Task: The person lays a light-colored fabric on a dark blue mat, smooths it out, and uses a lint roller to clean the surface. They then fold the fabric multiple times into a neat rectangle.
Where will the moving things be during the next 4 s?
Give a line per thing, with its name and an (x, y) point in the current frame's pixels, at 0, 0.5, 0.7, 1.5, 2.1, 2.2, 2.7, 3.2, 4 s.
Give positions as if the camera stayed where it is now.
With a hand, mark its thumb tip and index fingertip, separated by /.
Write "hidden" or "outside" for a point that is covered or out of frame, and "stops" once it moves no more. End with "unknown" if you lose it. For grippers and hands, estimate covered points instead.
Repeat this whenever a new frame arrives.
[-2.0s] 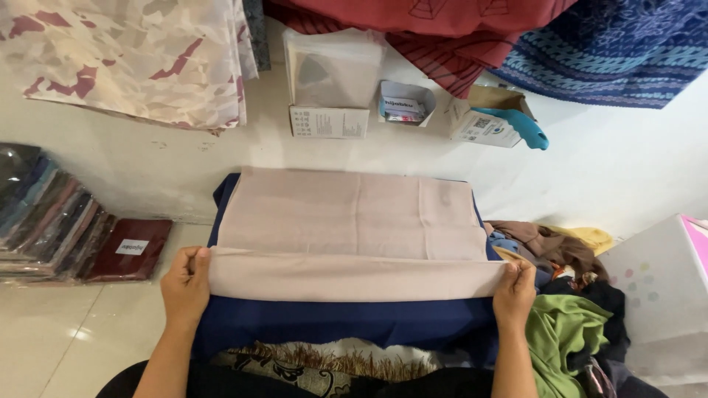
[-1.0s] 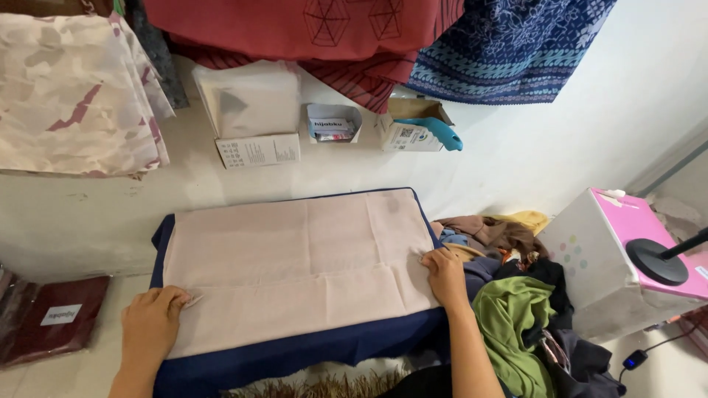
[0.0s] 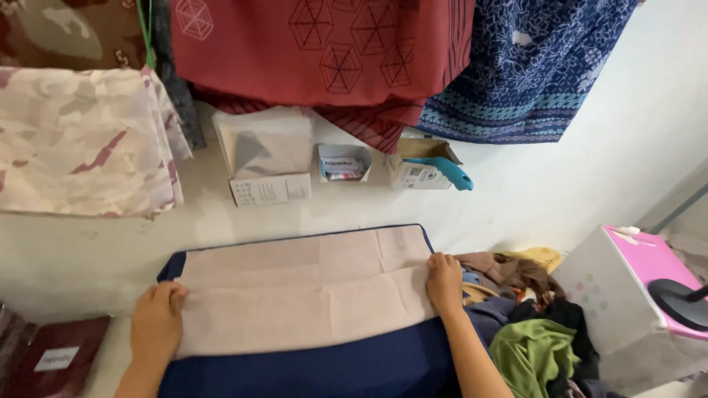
light pinkish-beige fabric: (308, 292) (308, 289) (308, 288) (311, 317) (302, 307) (302, 303) (304, 308) (321, 309) (315, 312)
left hand: (182, 294)/(178, 293) (188, 295)/(185, 295) (175, 298)/(173, 301) (163, 299)/(158, 302) (168, 260)/(163, 265) (169, 260)/(164, 265) (175, 264)/(170, 272) (180, 264)/(177, 268) (184, 268)/(182, 268)
right hand: (435, 269)/(431, 262) (431, 266)/(428, 262) (446, 270)/(446, 266) (457, 277)/(455, 278) (420, 235)/(422, 241) (420, 237)/(421, 241) (415, 238)/(419, 237) (422, 239)/(423, 241) (426, 239)/(425, 242)

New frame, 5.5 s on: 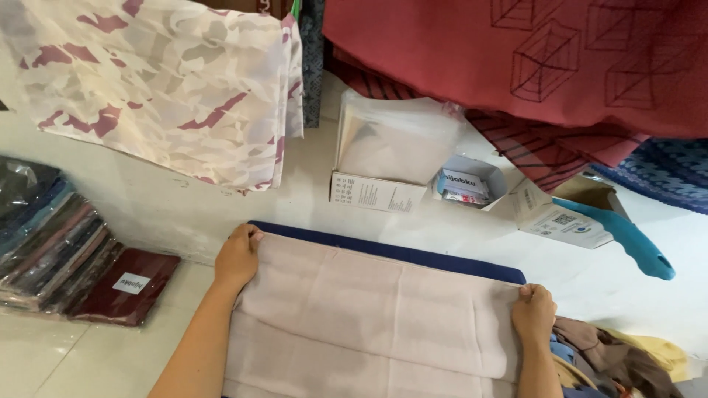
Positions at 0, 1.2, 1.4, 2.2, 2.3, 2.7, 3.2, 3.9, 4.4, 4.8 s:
light pinkish-beige fabric: (376, 329) outside hidden outside outside (368, 377) (361, 363) (358, 360) outside outside
blue lint roller: (619, 229) (619, 229) (619, 229) (619, 229) (619, 229) (619, 229) (619, 229) (619, 229) (619, 229) (644, 223)
left hand: (256, 237)/(257, 236) (15, 373)/(64, 343) unknown
right hand: (529, 293)/(523, 294) outside unknown

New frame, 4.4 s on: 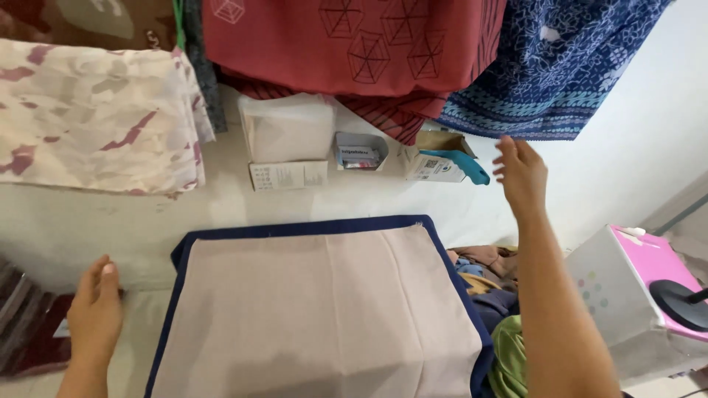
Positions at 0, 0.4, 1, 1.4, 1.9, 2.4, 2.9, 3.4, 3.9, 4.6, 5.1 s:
blue lint roller: (458, 161) (469, 129) (230, 327) (223, 317) (265, 304) (219, 255) (325, 324) (252, 232) (366, 352) (319, 238) (404, 334)
left hand: (114, 271)/(112, 261) (101, 322)/(108, 312) (177, 360)/(162, 308) (176, 355)/(151, 313) (177, 358)/(149, 306) (180, 362)/(151, 311) (232, 302)/(222, 275) (232, 305)/(219, 278) (235, 307)/(222, 279) stops
right hand: (498, 146)/(493, 150) (482, 162)/(490, 140) (255, 338)/(245, 321) (251, 332)/(237, 316) (287, 321)/(281, 306) (235, 271)/(233, 259) (343, 343)/(342, 322) (261, 253)/(265, 232) (394, 380)/(386, 351) (331, 254)/(332, 239) (426, 365)/(424, 336)

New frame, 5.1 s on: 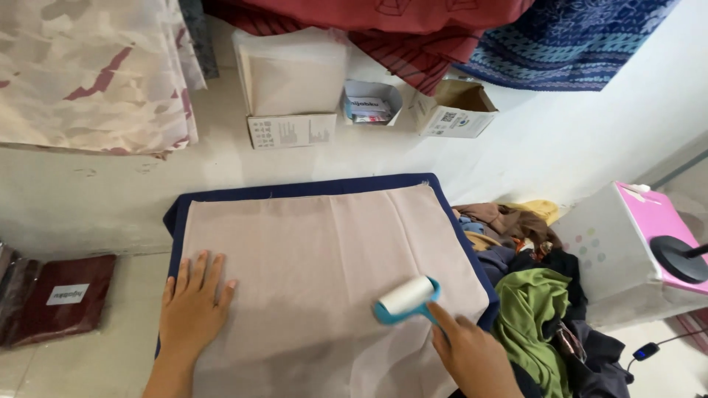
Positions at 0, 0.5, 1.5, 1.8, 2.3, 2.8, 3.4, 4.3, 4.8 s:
light pinkish-beige fabric: (326, 304) (326, 304) (326, 304) (326, 304) (326, 304) (326, 304) (326, 304) (326, 304) (320, 266)
blue lint roller: (410, 302) (341, 194) (387, 192) (402, 217) (464, 266) (423, 184) (498, 126) (474, 117) (474, 117)
left hand: (232, 286)/(215, 257) (227, 289)/(211, 260) (227, 290)/(209, 263) (226, 290)/(209, 264) (225, 288)/(206, 261) (223, 294)/(207, 268) (228, 283)/(214, 260) (189, 252)/(181, 242) (190, 218)/(180, 216)
right hand: (434, 332)/(431, 304) (353, 208)/(356, 193) (399, 202)/(403, 192) (419, 232)/(419, 219) (484, 291)/(486, 268) (439, 192)/(438, 184) (530, 152)/(524, 129) (445, 194)/(447, 184) (420, 194)/(424, 190)

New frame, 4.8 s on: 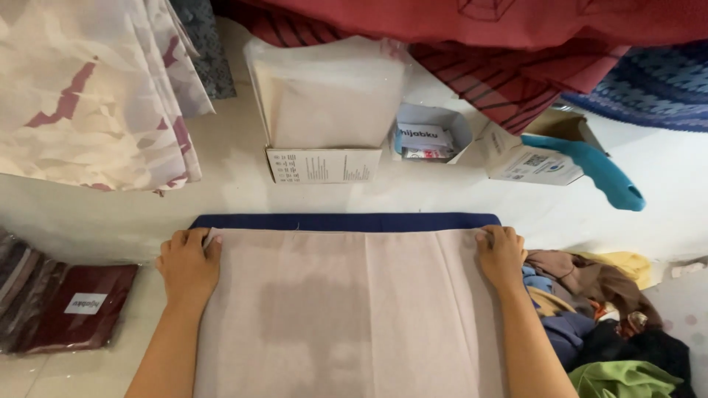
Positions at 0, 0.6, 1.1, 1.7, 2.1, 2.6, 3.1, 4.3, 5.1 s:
light pinkish-beige fabric: (352, 321) (349, 351) outside outside outside outside outside (351, 323) (368, 333)
blue lint roller: (586, 161) (586, 161) (586, 161) (586, 161) (586, 161) (586, 161) (586, 161) (586, 161) (572, 150)
left hand: (218, 241)/(208, 235) (190, 242)/(187, 237) outside outside outside (188, 371)/(177, 365) (85, 374)/(85, 358) (272, 278)/(271, 243) (229, 309)/(221, 276)
right hand: (478, 236)/(483, 232) (509, 237)/(511, 238) (600, 396)/(598, 386) outside outside (521, 351)/(526, 346) (684, 352)/(691, 349) (415, 267)/(413, 237) (596, 146)/(606, 135)

